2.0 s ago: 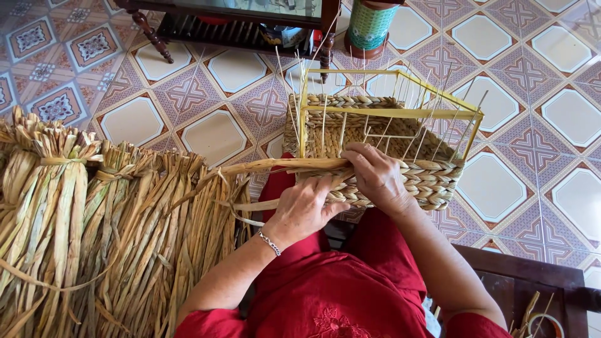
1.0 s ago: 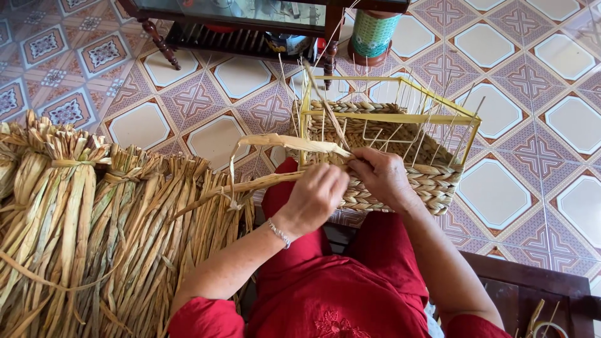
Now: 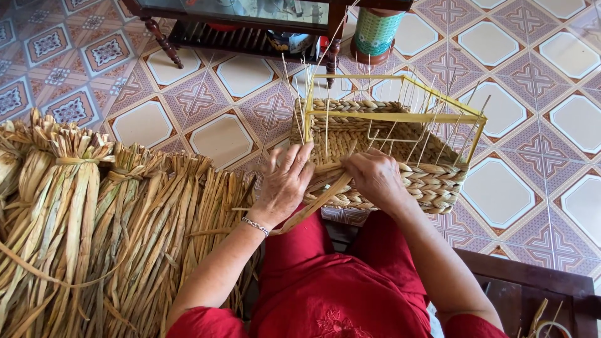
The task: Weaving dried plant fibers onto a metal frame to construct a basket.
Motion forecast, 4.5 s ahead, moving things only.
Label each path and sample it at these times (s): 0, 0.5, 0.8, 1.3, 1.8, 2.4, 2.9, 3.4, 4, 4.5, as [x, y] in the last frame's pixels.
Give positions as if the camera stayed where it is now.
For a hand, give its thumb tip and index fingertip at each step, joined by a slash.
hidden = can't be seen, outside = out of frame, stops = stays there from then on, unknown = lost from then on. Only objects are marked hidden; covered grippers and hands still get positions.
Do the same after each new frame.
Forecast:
long dried fiber strand: [305, 211] [304, 210] [273, 218] [269, 227] [269, 145] [291, 139] [306, 191] [292, 206] [299, 191] [287, 176]
long dried fiber strand: [319, 169] [300, 169] [290, 174] [286, 172] [318, 174] [314, 186] [312, 172] [303, 167] [283, 171] [286, 167]
left hand: [308, 172]/[310, 162] [294, 177]/[283, 164] [322, 201]/[314, 189] [322, 199]/[322, 193] [317, 163]/[319, 155] [311, 159]/[320, 160] [304, 175]/[310, 161] [303, 170]/[293, 162] [299, 198]/[293, 189] [269, 166]/[274, 157]
right hand: [344, 163]/[349, 165] [344, 154]/[354, 142] [341, 162]/[337, 153] [333, 165]/[338, 159] [334, 168]/[333, 157] [339, 161]/[342, 155] [330, 168]/[333, 167] [331, 157]/[338, 159] [330, 160]/[339, 142] [317, 174]/[314, 156]

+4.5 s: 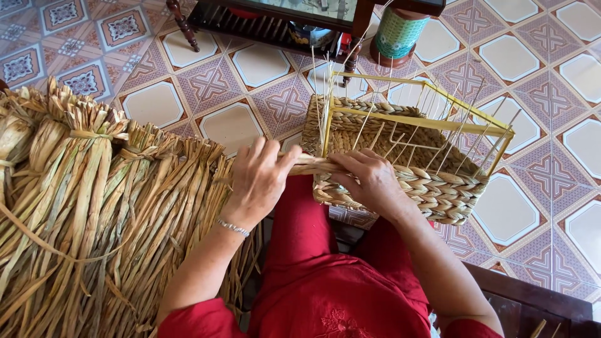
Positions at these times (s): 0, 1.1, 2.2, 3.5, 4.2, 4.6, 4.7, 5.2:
woven basket on yellow metal frame: [402, 155] [399, 162] [397, 157] [402, 158] [400, 160] [399, 161] [400, 159] [417, 155]
long dried fiber strand: [305, 169] [316, 127] [341, 164] [277, 151] [278, 163] [258, 176] [313, 162] [327, 110]
long dried fiber strand: [305, 161] [305, 192] [309, 190] [297, 185] [280, 197] [320, 176] [320, 173] [331, 144]
left hand: [288, 157]/[294, 149] [330, 159]/[341, 146] [305, 149]/[310, 152] [230, 122]/[248, 126] [336, 185]/[324, 170] [318, 169]/[315, 163] [321, 166]/[315, 159] [298, 155]/[292, 144]
right hand: [336, 170]/[335, 152] [332, 161]/[337, 167] [395, 139]/[366, 138] [338, 162]/[337, 149] [338, 161]/[334, 142] [333, 165]/[332, 157] [327, 167]/[331, 162] [394, 132]/[394, 129]

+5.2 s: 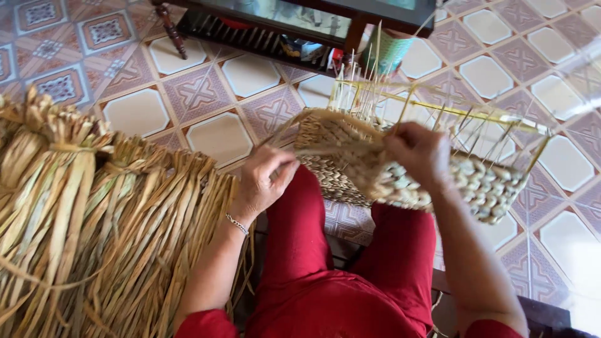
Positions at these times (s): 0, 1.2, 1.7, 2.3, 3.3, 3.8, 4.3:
woven basket on yellow metal frame: [413, 160] [377, 140] [379, 145] [385, 142] [382, 144] [378, 148] [377, 142]
long dried fiber strand: [324, 115] [387, 153] [391, 160] [404, 186] [403, 186] [363, 178] [369, 177]
long dried fiber strand: [329, 148] [386, 209] [399, 223] [420, 239] [417, 237] [414, 234] [408, 230]
thin pale string: hidden hidden hidden hidden hidden [417, 171] [371, 177]
left hand: [296, 160]/[289, 149] [318, 154]/[311, 129] [428, 187]/[427, 184] [427, 187]/[438, 184] [374, 192]/[373, 187] [267, 174]/[270, 176] [68, 216]/[65, 217]
right hand: [390, 137]/[390, 134] [460, 181]/[461, 167] [461, 183]/[458, 180] [459, 181]/[459, 176] [461, 180]/[461, 178] [458, 177]/[459, 179] [455, 173]/[463, 166]

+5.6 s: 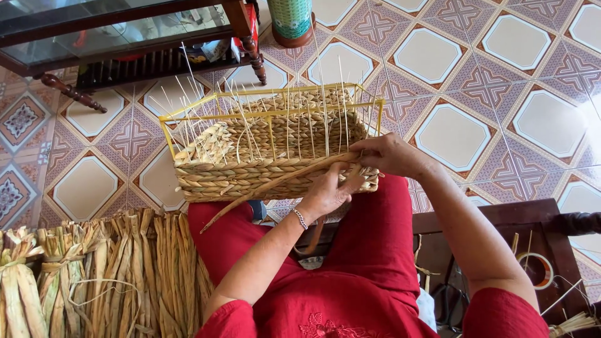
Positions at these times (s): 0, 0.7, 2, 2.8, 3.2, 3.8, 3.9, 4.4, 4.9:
long dried fiber strand: [282, 178] [279, 138] [335, 219] [317, 212] [297, 176] [281, 154] [276, 172] [275, 182] [275, 174]
long dried fiber strand: [319, 225] [238, 202] [336, 145] [333, 162] [330, 166] [329, 201] [334, 191] [323, 206] [279, 192]
left hand: [360, 184]/[346, 166] [332, 140]/[336, 136] [327, 164]/[332, 146] [341, 192]/[341, 176] [325, 153]/[323, 136] [329, 176]/[338, 175] [337, 182]/[338, 169] [308, 173]/[306, 170] [317, 173]/[319, 168]
right hand: [362, 164]/[352, 148] [354, 157]/[349, 147] [349, 159]/[350, 156] [344, 149]/[342, 147] [346, 158]/[342, 151] [344, 152]/[345, 150] [342, 155]/[343, 156] [340, 148]/[342, 148] [339, 154]/[331, 147]

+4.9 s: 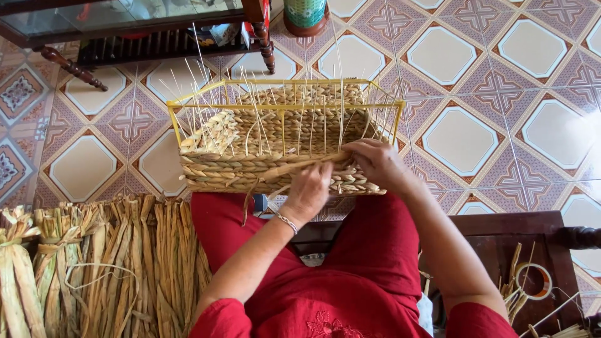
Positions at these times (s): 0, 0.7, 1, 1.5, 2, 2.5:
woven basket on yellow metal frame: [285, 139] [287, 140] [289, 138] [290, 140] [290, 140] [301, 140]
long dried fiber strand: [286, 169] [301, 124] [315, 139] [314, 192] [315, 189] [326, 194]
long dried fiber strand: [286, 188] [268, 188] [334, 167] [327, 157] [314, 160] [311, 172]
left hand: [326, 171]/[329, 167] [335, 154]/[336, 141] [334, 150]/[336, 150] [326, 171]/[318, 140] [300, 170]/[291, 169] [165, 219]/[153, 219]
right hand: [353, 154]/[345, 147] [354, 155]/[353, 152] [353, 152]/[353, 148] [346, 159]/[345, 154] [348, 145]/[349, 145] [359, 146]/[357, 140]

